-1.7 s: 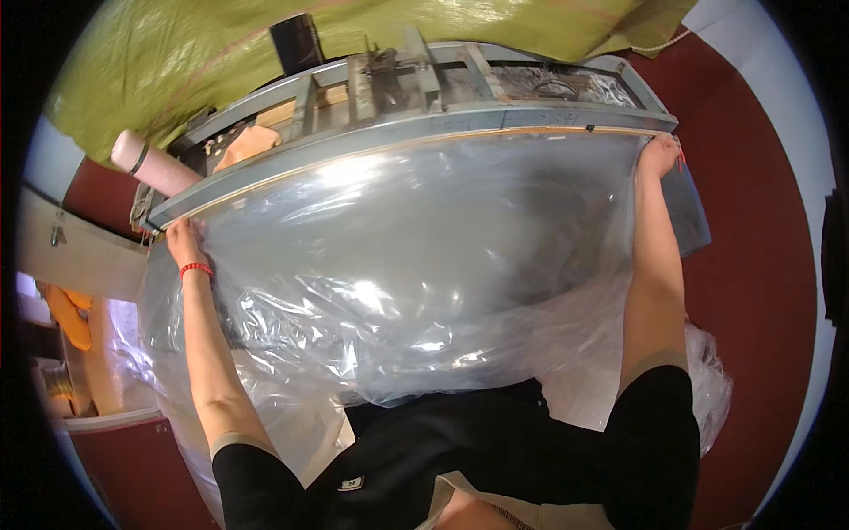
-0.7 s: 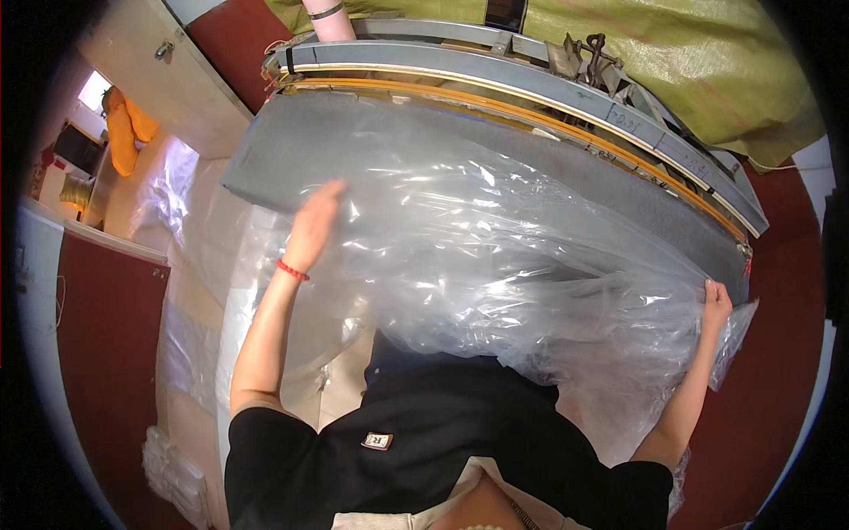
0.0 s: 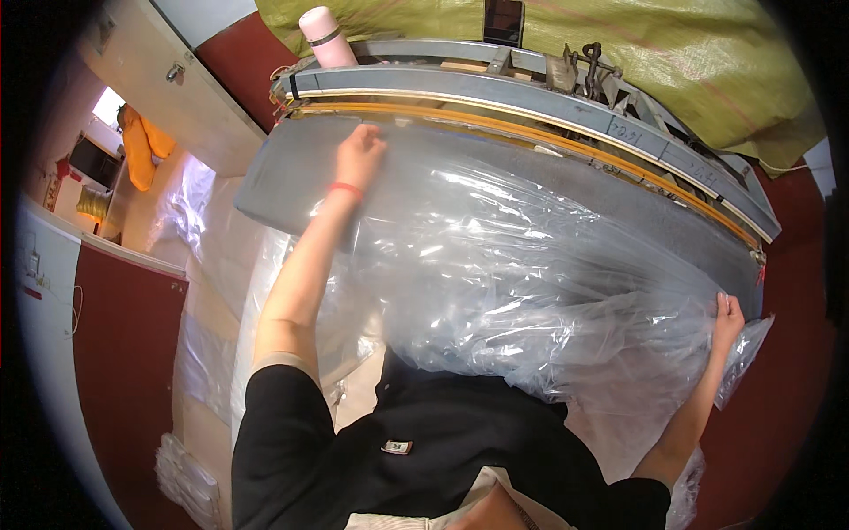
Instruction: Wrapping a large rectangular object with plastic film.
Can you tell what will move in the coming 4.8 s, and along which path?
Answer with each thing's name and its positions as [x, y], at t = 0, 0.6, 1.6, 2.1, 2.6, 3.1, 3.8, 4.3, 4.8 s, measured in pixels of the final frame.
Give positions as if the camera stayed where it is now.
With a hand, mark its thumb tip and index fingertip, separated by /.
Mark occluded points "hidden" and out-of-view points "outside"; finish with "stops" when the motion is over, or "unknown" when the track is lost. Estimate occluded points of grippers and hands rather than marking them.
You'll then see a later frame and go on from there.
clear plastic film sheet: [504, 272] [508, 267] [526, 255] [522, 260] [515, 299] [501, 300] [455, 242] [444, 241] [391, 277]
left hand: [382, 145]/[378, 133] [394, 135]/[387, 121] [349, 103]/[351, 111] [350, 127]/[356, 139] [466, 173]/[472, 173] [428, 280]/[433, 276] [295, 161]/[282, 144] [272, 108]/[285, 97] [270, 267]/[270, 267]
right hand: [723, 295]/[723, 301] [725, 296]/[725, 302] [721, 217]/[721, 222] [731, 277]/[725, 289] [686, 324]/[690, 335] [602, 133]/[587, 133] [760, 303]/[761, 304] [761, 300]/[763, 319] [754, 245]/[758, 247]

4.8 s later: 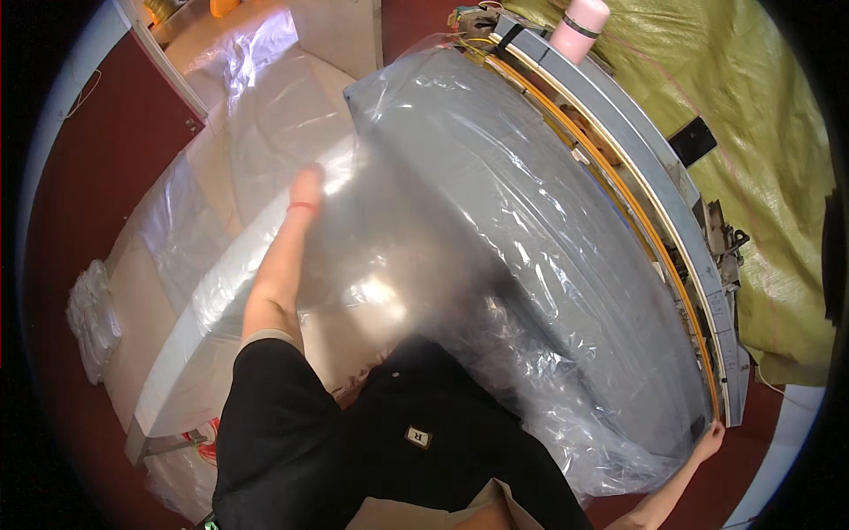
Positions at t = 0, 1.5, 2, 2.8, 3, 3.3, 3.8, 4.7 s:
clear plastic film sheet: [458, 272] [578, 299] [583, 325] [632, 407] [630, 421] [621, 414] [614, 420] [552, 330]
right hand: [716, 421]/[717, 423] [780, 246]/[786, 234] [699, 352]/[706, 337] [662, 437]/[675, 429] [696, 403]/[703, 394] [693, 410]/[689, 407] [682, 458]/[681, 467] [686, 458]/[685, 461]

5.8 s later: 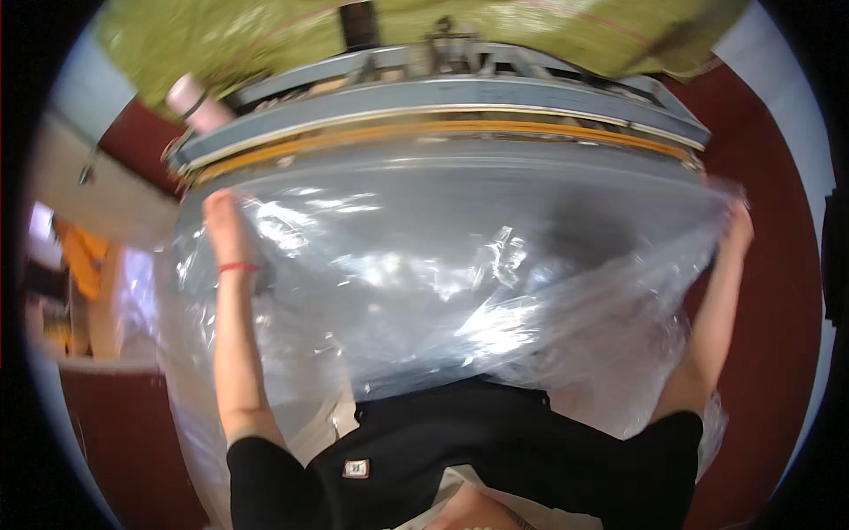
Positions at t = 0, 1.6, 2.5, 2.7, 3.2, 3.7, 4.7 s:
clear plastic film sheet: [458, 272] [364, 269] [401, 290] [399, 281] [436, 246] [452, 250] [467, 299]
left hand: [230, 196]/[231, 192] [181, 226]/[178, 228] [257, 228]/[249, 217] [249, 207]/[244, 203] [229, 163]/[232, 169] [221, 172]/[220, 172] [386, 381]/[388, 368]
right hand: [736, 202]/[731, 200] [463, 171]/[470, 169] [676, 204]/[678, 211] [681, 202]/[680, 208] [653, 143]/[652, 146] [662, 149]/[667, 150] [709, 182]/[707, 178]

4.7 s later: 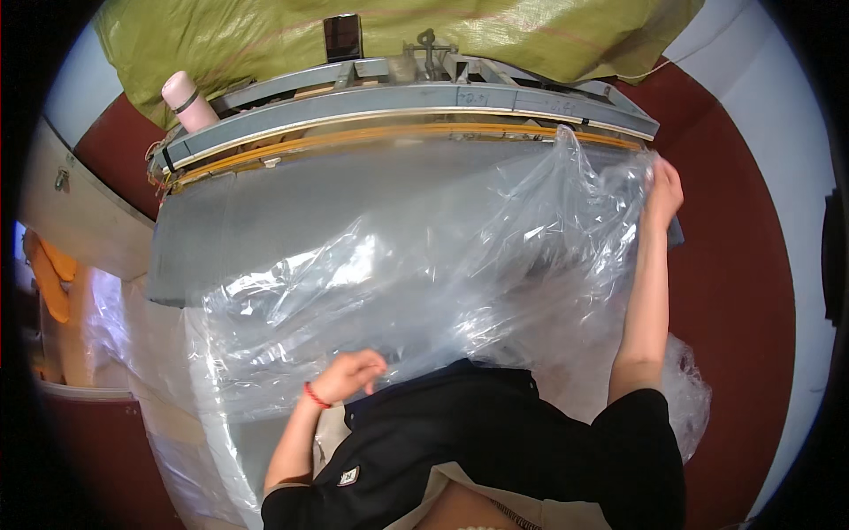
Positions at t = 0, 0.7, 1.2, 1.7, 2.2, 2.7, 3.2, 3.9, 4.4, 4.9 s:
clear plastic film sheet: [444, 291] [357, 279] [392, 286] [380, 281] [365, 296] [425, 305] [352, 293] [470, 248] [503, 273] [476, 297]
left hand: [376, 376]/[377, 364] [168, 374]/[165, 369] [300, 243]/[276, 191] [310, 179]/[301, 179] [305, 197]/[301, 189] [314, 407]/[325, 404] [54, 213]/[45, 214] [157, 202]/[152, 206] [599, 329]/[605, 296] [371, 317]/[369, 312]
right hand: [658, 161]/[657, 159] [386, 103]/[386, 89] [358, 161]/[370, 168] [343, 155]/[337, 160] [319, 195]/[311, 181] [656, 193]/[649, 194] [697, 230]/[700, 235] [662, 195]/[668, 201] stops

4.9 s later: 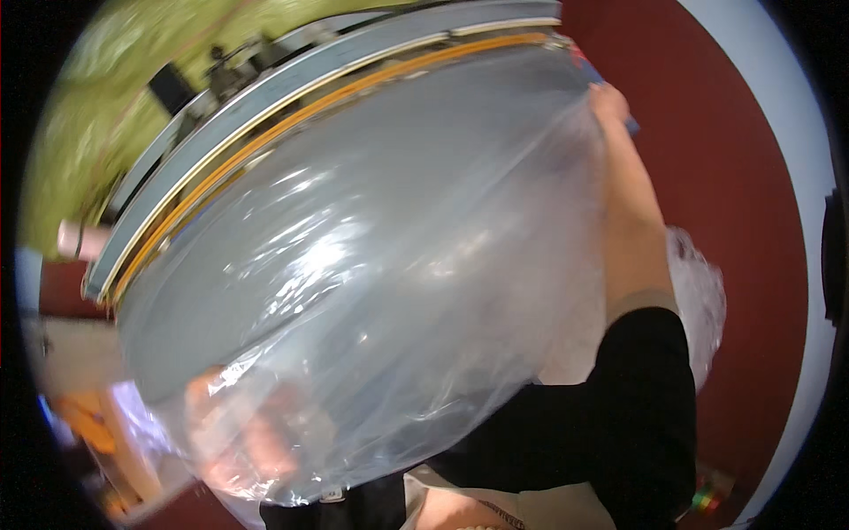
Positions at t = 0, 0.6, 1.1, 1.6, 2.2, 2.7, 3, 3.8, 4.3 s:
clear plastic film sheet: [391, 291] [316, 317] [352, 276] [310, 289] [340, 281] [345, 260] [347, 232] [335, 240] [273, 300]
left hand: [273, 372]/[278, 360] [169, 421]/[165, 407] [164, 338]/[148, 310] [195, 281]/[175, 259] [201, 244]/[193, 235] [149, 249]/[156, 250] [130, 276]/[135, 280] [129, 274]/[134, 277] [133, 315]/[130, 314]
right hand: [603, 89]/[610, 95] [604, 88]/[610, 92] [607, 89]/[614, 94] [610, 89]/[615, 95] [674, 158]/[667, 159] [646, 92]/[643, 89] [537, 43]/[537, 49] [548, 37]/[544, 42] [485, 11]/outside

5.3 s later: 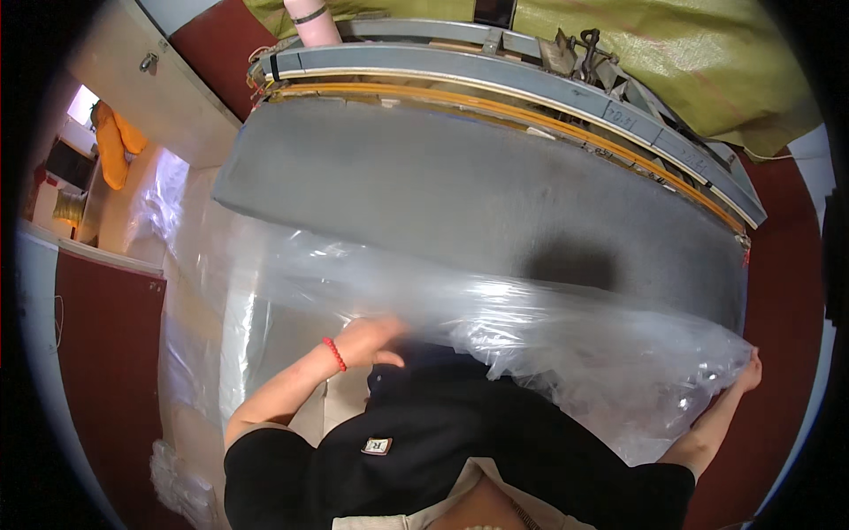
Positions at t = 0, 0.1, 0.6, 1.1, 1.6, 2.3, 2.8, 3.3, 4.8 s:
clear plastic film sheet: [497, 318] [497, 321] [484, 243] [557, 281] [562, 287] [500, 329] [479, 268] [495, 275] [551, 233]
left hand: [395, 341]/[398, 332] [372, 344]/[376, 338] [172, 116]/[170, 116] [265, 124]/[254, 119] [654, 330]/[668, 311] [319, 238]/[343, 203] [229, 135]/[233, 102] [342, 189]/[342, 156] [302, 88]/[302, 96]
right hand: [756, 347]/[751, 351] [758, 353]/[752, 358] [729, 271]/[729, 273] [743, 308]/[744, 312] [743, 299]/[745, 308] [745, 299]/[749, 305] [747, 299]/[748, 306] [747, 299]/[747, 306] [737, 230]/[736, 235]

